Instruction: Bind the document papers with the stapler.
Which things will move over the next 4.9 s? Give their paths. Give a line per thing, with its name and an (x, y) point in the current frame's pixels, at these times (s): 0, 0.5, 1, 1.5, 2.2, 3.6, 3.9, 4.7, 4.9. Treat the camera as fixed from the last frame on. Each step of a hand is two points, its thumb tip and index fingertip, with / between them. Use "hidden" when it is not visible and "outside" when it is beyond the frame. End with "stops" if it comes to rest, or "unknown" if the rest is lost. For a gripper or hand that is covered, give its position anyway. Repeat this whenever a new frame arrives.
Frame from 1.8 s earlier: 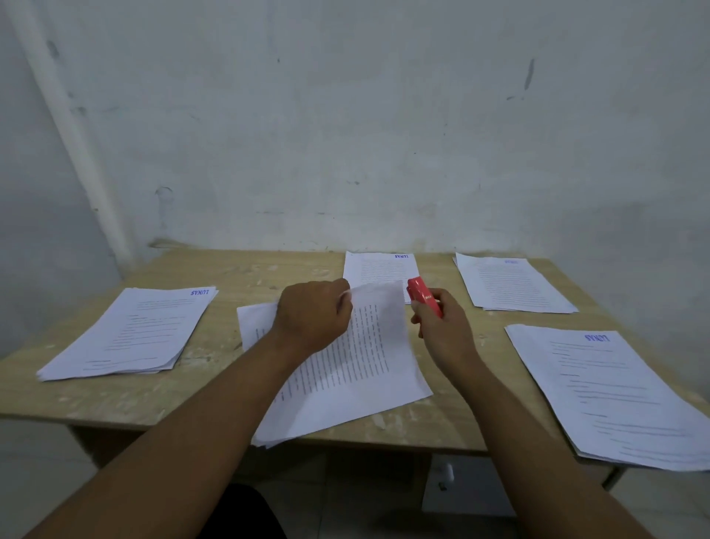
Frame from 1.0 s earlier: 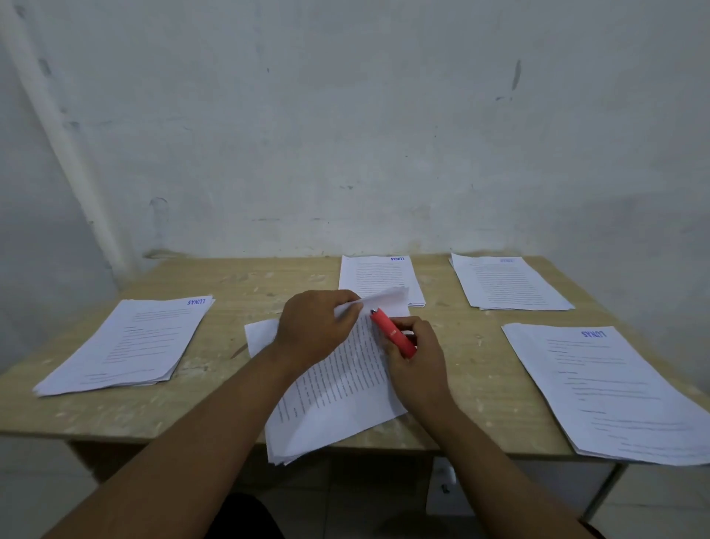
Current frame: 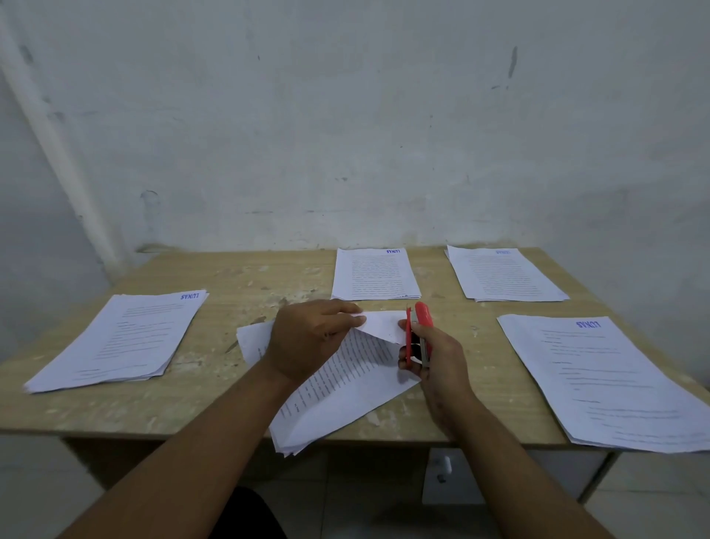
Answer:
red stapler: (418, 331) (399, 320) (384, 320) (385, 321) (406, 313) (420, 285) (394, 271) (363, 298) (365, 299)
set of printed papers: (333, 379) (330, 387) (331, 391) (332, 394) (337, 398) (315, 384) (318, 396) (330, 399) (331, 399)
left hand: (354, 324)/(358, 313) (346, 286)/(345, 288) (353, 294)/(351, 296) (354, 295)/(352, 297) (353, 305)/(352, 305) (319, 302)/(323, 308) (339, 314)/(343, 317) (350, 318)/(356, 317) (350, 318)/(357, 318)
right hand: (417, 320)/(398, 327) (387, 320)/(390, 313) (374, 318)/(375, 320) (379, 322)/(382, 316) (399, 318)/(391, 324) (403, 293)/(402, 295) (377, 275)/(386, 272) (350, 311)/(359, 309) (353, 312)/(359, 311)

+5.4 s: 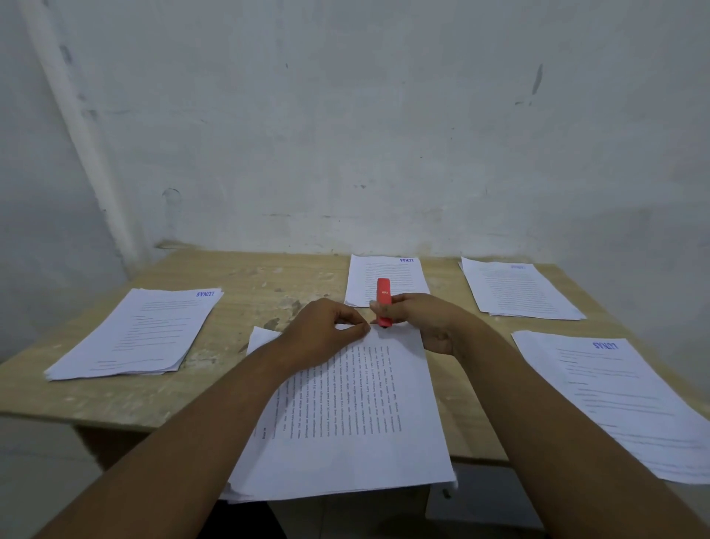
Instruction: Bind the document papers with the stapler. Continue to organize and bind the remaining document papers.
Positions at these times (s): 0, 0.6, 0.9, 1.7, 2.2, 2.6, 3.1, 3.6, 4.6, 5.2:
red stapler: (384, 301) (432, 301) (429, 322) (419, 307) (277, 291) (203, 297) (188, 311) (302, 306) (373, 347) (373, 347)
set of printed papers: (342, 405) (342, 400) (338, 392) (310, 324) (208, 316) (156, 327) (153, 334) (142, 329) stops
left hand: (365, 325)/(370, 327) (361, 334)/(364, 318) (353, 331)/(362, 324) (273, 271)/(280, 270) (157, 316)/(157, 300) (98, 331)/(101, 318) (102, 329)/(97, 321) (204, 298)/(204, 281) (350, 309)/(352, 302) (348, 301)/(346, 287)
right hand: (369, 309)/(371, 315) (401, 339)/(409, 313) (411, 354)/(408, 325) (382, 316)/(390, 309) (250, 321)/(259, 302) (192, 322)/(202, 305) (190, 323)/(194, 317) (288, 307)/(304, 312) (404, 284)/(414, 287) (416, 277)/(416, 265)

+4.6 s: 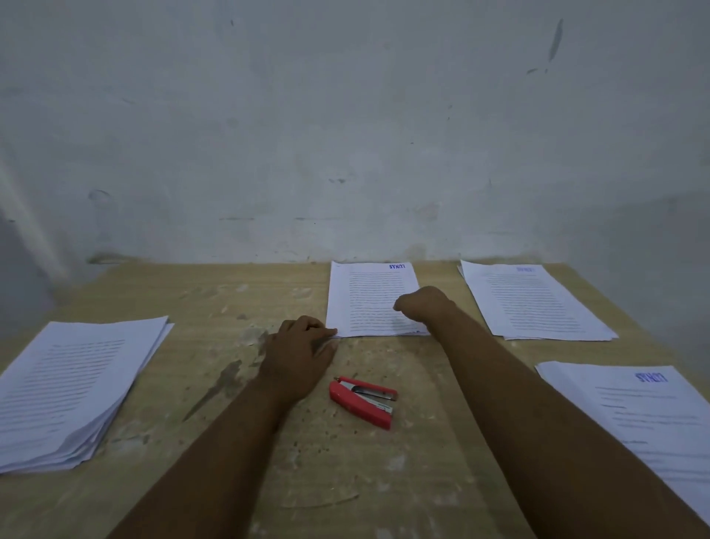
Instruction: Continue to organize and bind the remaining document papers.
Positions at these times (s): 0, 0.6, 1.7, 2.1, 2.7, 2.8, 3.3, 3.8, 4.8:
red stapler: (364, 400) (364, 400) (364, 400) (364, 400) (364, 400) (367, 400) (417, 343) (394, 364) (364, 381)
set of printed papers with blue stamp: (374, 298) (377, 283) (319, 369) (314, 368) (252, 407) (257, 405) (278, 471) (329, 501) (329, 503)
left hand: (332, 343)/(333, 330) (328, 333)/(325, 313) (237, 368)/(248, 361) (227, 364)/(245, 359) (209, 336)/(217, 352) (215, 340)/(217, 360) (267, 393)/(261, 397) (338, 424)/(330, 431) (335, 407)/(327, 435)
right hand: (397, 305)/(409, 307) (413, 298)/(412, 282) (384, 387)/(384, 360) (380, 386)/(375, 361) (364, 425)/(386, 380) (358, 427)/(378, 382) (413, 346)/(408, 363) (383, 370)/(382, 384) (356, 401)/(355, 389)

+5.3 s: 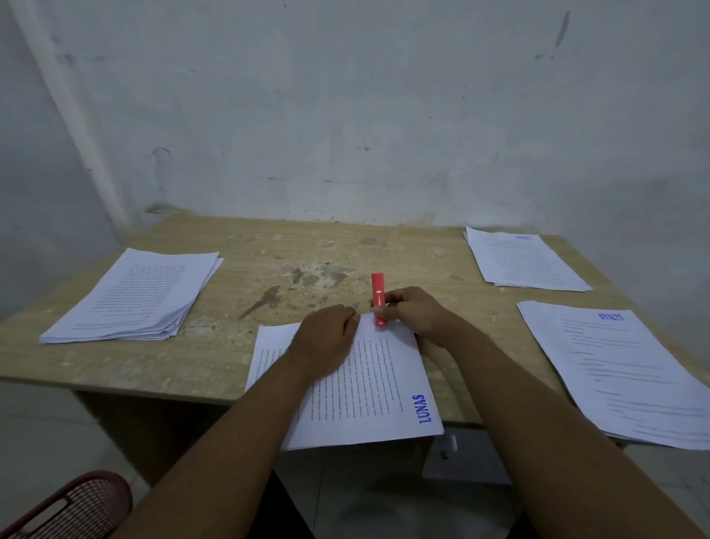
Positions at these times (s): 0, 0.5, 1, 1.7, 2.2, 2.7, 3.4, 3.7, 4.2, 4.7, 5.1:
red stapler: (378, 298) (376, 298) (377, 299) (375, 298) (376, 299) (376, 299) (425, 300) (422, 303) (426, 307) (428, 309) (433, 299)
left hand: (355, 314)/(349, 333) (354, 314)/(348, 334) (354, 313)/(347, 333) (354, 314)/(346, 334) (353, 313)/(347, 334) (353, 313)/(347, 334) (358, 323)/(353, 316) (357, 326)/(361, 322) (348, 320)/(358, 325) (355, 319)/(362, 325) (353, 315)/(359, 313)
right hand: (373, 311)/(373, 310) (373, 311)/(373, 313) (374, 310)/(374, 313) (373, 310)/(378, 316) (372, 310)/(376, 317) (373, 311)/(372, 313) (418, 306)/(407, 305) (404, 342)/(400, 322) (403, 349)/(404, 324) (405, 348)/(407, 326) (404, 328)/(408, 312)

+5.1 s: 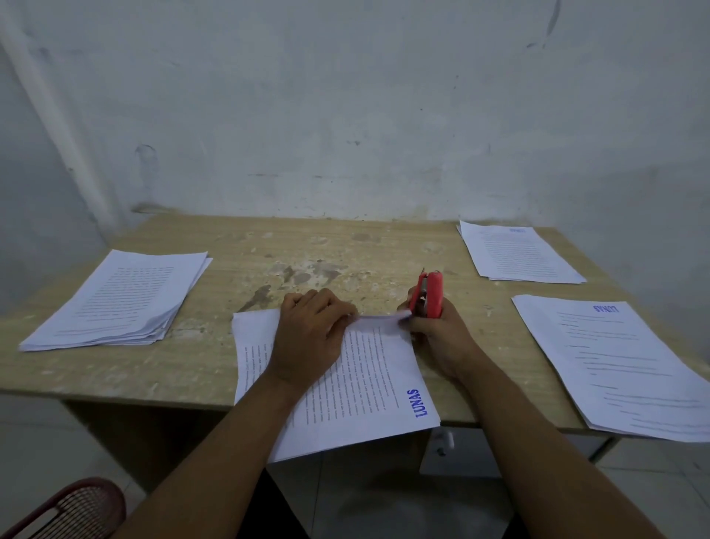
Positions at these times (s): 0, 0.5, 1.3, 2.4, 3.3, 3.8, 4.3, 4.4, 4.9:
red stapler: (427, 296) (406, 301) (404, 318) stops
set of printed papers with blue stamp: (339, 383) (325, 355) (193, 252) (135, 293) (148, 290) stops
set of printed papers with blue stamp: (610, 363) (610, 363) (610, 363) (610, 363) (610, 363) (610, 363) (643, 368) (644, 366) (633, 280)
left hand: (346, 313)/(352, 312) (322, 271)/(320, 286) (137, 208)/(140, 217) (86, 290)/(65, 287) (519, 363)/(530, 336) (574, 381)/(575, 362) (574, 384)/(575, 365) (573, 383)/(575, 365) (495, 266)/(458, 254)
right hand: (399, 326)/(403, 309) (392, 306)/(405, 312) (232, 303)/(230, 273) (173, 302)/(182, 307) (560, 308)/(548, 289) (622, 338)/(660, 339) (647, 344)/(669, 352) (652, 340)/(668, 350) (619, 242)/(629, 248)

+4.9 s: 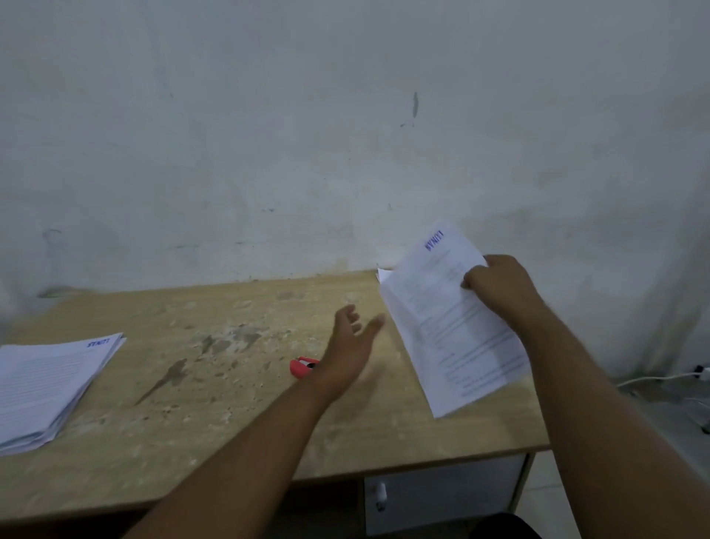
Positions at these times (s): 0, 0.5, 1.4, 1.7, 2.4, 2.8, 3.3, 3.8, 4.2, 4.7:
red stapler: (303, 367) (303, 367) (325, 336) (332, 326) (287, 342) (279, 351) stops
set of printed papers with blue stamp: (455, 320) (260, 307) (221, 386) (230, 445) (248, 447) stops
left hand: (382, 314)/(356, 305) (202, 299)/(201, 298) (196, 319)/(197, 330) (241, 377)/(237, 385) (252, 382)/(241, 394) (253, 382)/(248, 393) stops
right hand: (469, 283)/(478, 287) (299, 300)/(298, 283) (312, 386)/(325, 377) (323, 321)/(325, 338) (277, 351)/(283, 363) (269, 369)/(274, 368) (270, 369)/(273, 370) (272, 371)/(277, 371) (275, 375)/(281, 373) (266, 366)/(277, 375)

